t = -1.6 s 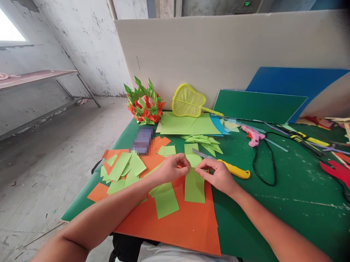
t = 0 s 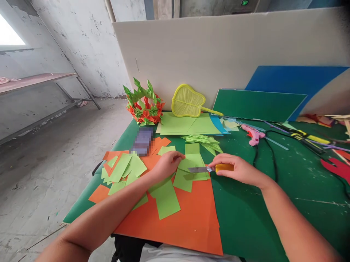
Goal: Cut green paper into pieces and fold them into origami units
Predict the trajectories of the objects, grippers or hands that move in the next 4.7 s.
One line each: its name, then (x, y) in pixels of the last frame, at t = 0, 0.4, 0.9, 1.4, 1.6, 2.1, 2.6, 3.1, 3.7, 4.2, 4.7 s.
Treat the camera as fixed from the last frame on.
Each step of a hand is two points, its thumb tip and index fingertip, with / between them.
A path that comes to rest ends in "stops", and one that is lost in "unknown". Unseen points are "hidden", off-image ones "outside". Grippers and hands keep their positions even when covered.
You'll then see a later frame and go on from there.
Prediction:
yellow utility knife: (220, 168) (219, 169) (218, 171) (218, 171) (218, 171) (218, 170) (216, 165) (222, 163) (222, 164) (226, 163) (234, 166)
green paper strip: (185, 175) (185, 173) (186, 176) (188, 178) (188, 179) (188, 178) (189, 180) (186, 178) (175, 188) stops
small green paper rectangle: hidden hidden hidden hidden hidden hidden hidden hidden (178, 172) (170, 148) (170, 149)
left hand: (180, 159)/(184, 159) (185, 160)/(184, 159) (187, 169)/(188, 165) (183, 173)/(190, 177) (180, 174)/(188, 178) (176, 177)/(187, 180) (187, 176)/(189, 175) (188, 170)/(187, 165) (178, 171)/(166, 172) (171, 154)/(171, 142) (182, 159)/(183, 150)
right hand: (216, 171)/(210, 168) (216, 172)/(208, 168) (214, 173)/(207, 169) (213, 174)/(205, 169) (213, 173)/(206, 168) (212, 171)/(204, 166) (210, 166)/(203, 161) (216, 164)/(210, 160) (216, 164)/(210, 161) (223, 162)/(219, 159) (199, 174)/(193, 159)

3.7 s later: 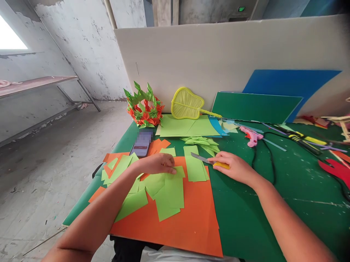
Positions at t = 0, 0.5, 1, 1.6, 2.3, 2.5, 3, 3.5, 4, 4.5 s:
yellow utility knife: (220, 165) (224, 164) (232, 167) stops
green paper strip: (194, 164) (194, 164) (193, 164) (198, 172) (197, 179) (197, 181) (196, 184) (199, 184) stops
small green paper rectangle: (177, 172) (170, 149) stops
left hand: (178, 172)/(166, 173) (170, 156)/(171, 144) (182, 160)/(182, 151) (187, 164)/(189, 161) (185, 166)/(188, 163) (187, 166)/(189, 164) (194, 168)/(193, 168) (197, 172)/(191, 170) stops
right hand: (215, 165)/(209, 162) (221, 163)/(218, 160) (198, 175)/(192, 160) (204, 162)/(202, 156) (200, 172)/(193, 166) (202, 172)/(194, 166) (197, 169)/(196, 168) (196, 168)/(196, 171) (196, 169)/(197, 172) (196, 170)/(197, 174)

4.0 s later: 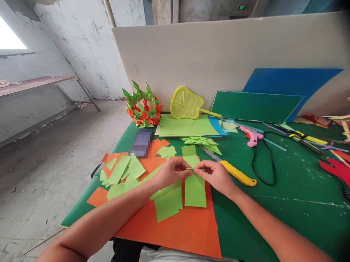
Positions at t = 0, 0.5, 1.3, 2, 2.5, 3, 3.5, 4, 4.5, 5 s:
yellow utility knife: (230, 167) (230, 167) (230, 167) (230, 167) (230, 167) (223, 164) (216, 176) stops
green paper strip: (195, 188) (195, 188) (194, 187) (194, 184) (192, 176) (182, 175) (181, 174) (184, 175) (185, 177) (187, 179)
left hand: (195, 173)/(188, 171) (194, 172)/(189, 172) (191, 170)/(185, 172) (185, 168)/(182, 169) (187, 167)/(184, 159) (179, 173)/(182, 164) (181, 163)/(182, 163) (183, 163)/(183, 165) (181, 169)/(184, 168) (184, 169)/(184, 170)
right hand: (194, 170)/(195, 172) (194, 171)/(195, 174) (198, 168)/(200, 173) (200, 167)/(204, 172) (204, 160)/(206, 166) (218, 164)/(215, 160) (213, 179)/(206, 174) (212, 178)/(206, 173) (211, 179)/(205, 174) (212, 180)/(204, 176)

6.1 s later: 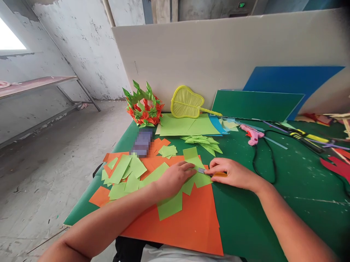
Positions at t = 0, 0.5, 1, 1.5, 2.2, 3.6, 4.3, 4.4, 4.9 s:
yellow utility knife: (217, 174) (218, 171) (226, 164) (220, 173) (219, 173) (210, 162) (217, 162) (217, 163) (224, 167)
green paper strip: (190, 182) (192, 183) (190, 182) (184, 178) (186, 181) (183, 183) (183, 179) (176, 182) (167, 196)
left hand: (185, 177)/(198, 173) (183, 183)/(198, 180) (194, 180)/(195, 167) (187, 164)/(191, 162) (180, 174)/(185, 177) (188, 183)/(186, 173) (182, 167)/(181, 164) (180, 165)/(178, 165) (177, 168)/(176, 172)
right hand: (212, 179)/(205, 175) (214, 174)/(206, 171) (220, 167)/(213, 164) (217, 176)/(209, 175) (211, 175)/(202, 172) (207, 162)/(200, 158) (212, 161)/(206, 156) (211, 161)/(205, 155) (196, 167)/(194, 149)

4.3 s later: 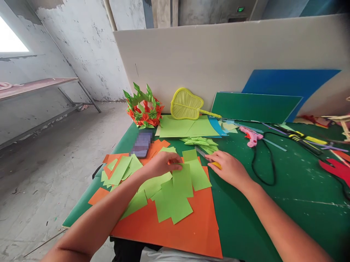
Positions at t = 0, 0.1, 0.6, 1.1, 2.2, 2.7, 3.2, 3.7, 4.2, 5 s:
yellow utility knife: (215, 164) (216, 164) (223, 169) (223, 169) (223, 169) (223, 169) (223, 169) (223, 169) (223, 169) (218, 166)
green paper strip: (182, 180) (176, 183) (164, 198) stops
green paper strip: (197, 170) (197, 170) (197, 170) (196, 172) (191, 183) (191, 186) (193, 189) (189, 186) (191, 188) (178, 180)
small green paper rectangle: hidden hidden (174, 178) (172, 153) stops
left hand: (182, 168)/(181, 166) (179, 166)/(178, 167) (177, 170)/(175, 173) (169, 155)/(170, 147) (187, 161)/(189, 165) (193, 169)/(188, 166) (193, 173)/(191, 170) (192, 170)/(187, 167) (188, 173)/(188, 174) (181, 175)/(181, 166)
right hand: (211, 162)/(206, 157) (210, 162)/(205, 156) (196, 168)/(193, 150) (194, 171)/(190, 153) (202, 168)/(193, 169) (196, 169)/(193, 166) (195, 172)/(196, 174) (205, 164)/(208, 169) (197, 171)/(199, 175) (209, 167)/(212, 160)

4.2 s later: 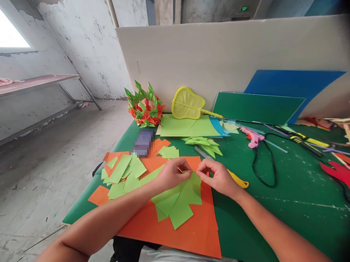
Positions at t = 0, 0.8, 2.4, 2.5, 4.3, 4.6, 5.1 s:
yellow utility knife: (226, 170) (219, 166) (213, 174) (213, 173) (205, 162) (216, 163) (219, 165)
green paper strip: (192, 188) (179, 180) hidden hidden hidden (183, 184) (181, 184)
left hand: (189, 173)/(188, 174) (181, 174)/(182, 165) unknown
right hand: (198, 171)/(200, 174) (209, 167)/(212, 160) (211, 177)/(207, 174) (210, 175)/(206, 174) (202, 163)/(197, 162) (210, 163)/(206, 158) (190, 204)/(181, 187)

